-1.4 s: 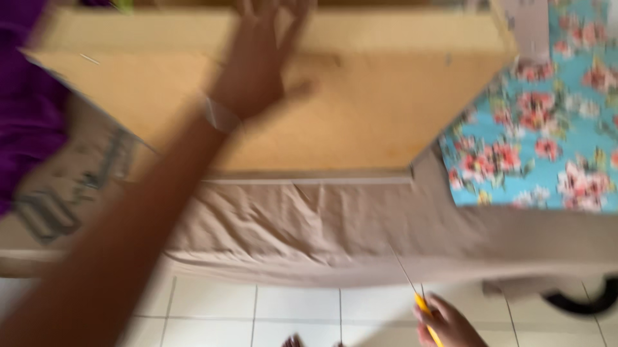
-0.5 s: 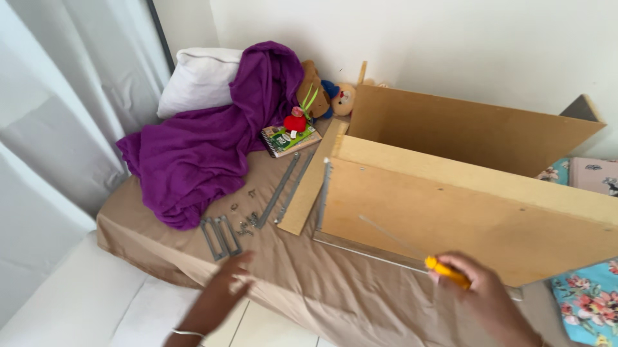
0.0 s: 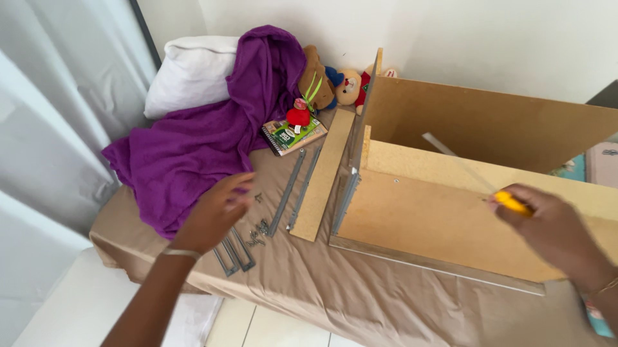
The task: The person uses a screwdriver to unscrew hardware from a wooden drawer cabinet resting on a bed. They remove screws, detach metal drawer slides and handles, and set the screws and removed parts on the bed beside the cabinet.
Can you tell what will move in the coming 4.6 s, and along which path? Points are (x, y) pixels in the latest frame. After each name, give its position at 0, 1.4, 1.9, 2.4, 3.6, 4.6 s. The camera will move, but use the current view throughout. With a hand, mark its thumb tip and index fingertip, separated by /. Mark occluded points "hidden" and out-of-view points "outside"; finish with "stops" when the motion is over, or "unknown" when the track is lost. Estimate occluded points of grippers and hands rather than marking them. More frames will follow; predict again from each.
yellow-handled screwdriver: (491, 189) hidden hidden (565, 210) (535, 293) (389, 325)
wooden drawer with metal slide: (464, 212) (464, 212) (464, 212) (464, 212) (468, 223) (410, 235)
purple blanket: (203, 140) (201, 157) (196, 160) (212, 142) stops
left hand: (249, 203)/(250, 176) (207, 237)/(220, 200) (209, 217)/(223, 199) (321, 213)/(337, 174) (378, 265)/(369, 182) (268, 252)/(262, 207)

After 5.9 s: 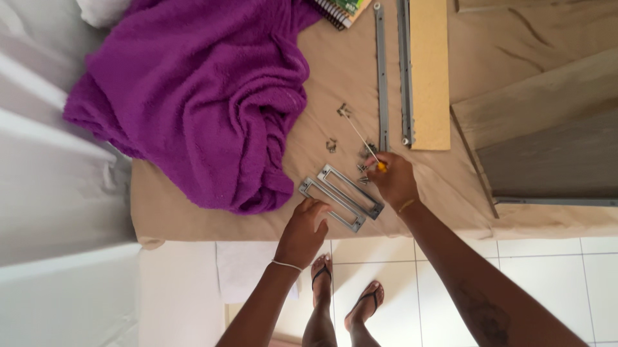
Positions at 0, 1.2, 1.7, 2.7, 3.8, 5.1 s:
yellow-handled screwdriver: (372, 153) (458, 148) (587, 151) (556, 173) (616, 181) outside
small metal screw: hidden (434, 166) (553, 168) (509, 154) (563, 162) outside
left hand: (324, 224)/(329, 210) (427, 179)/(430, 163) (544, 162)/(536, 166) (506, 161)/(491, 159) (547, 168)/(544, 171) outside/(599, 126)
right hand: (367, 174)/(369, 166) (448, 169)/(445, 165) (575, 177)/(573, 157) (528, 168)/(507, 161) (590, 174)/(567, 171) outside

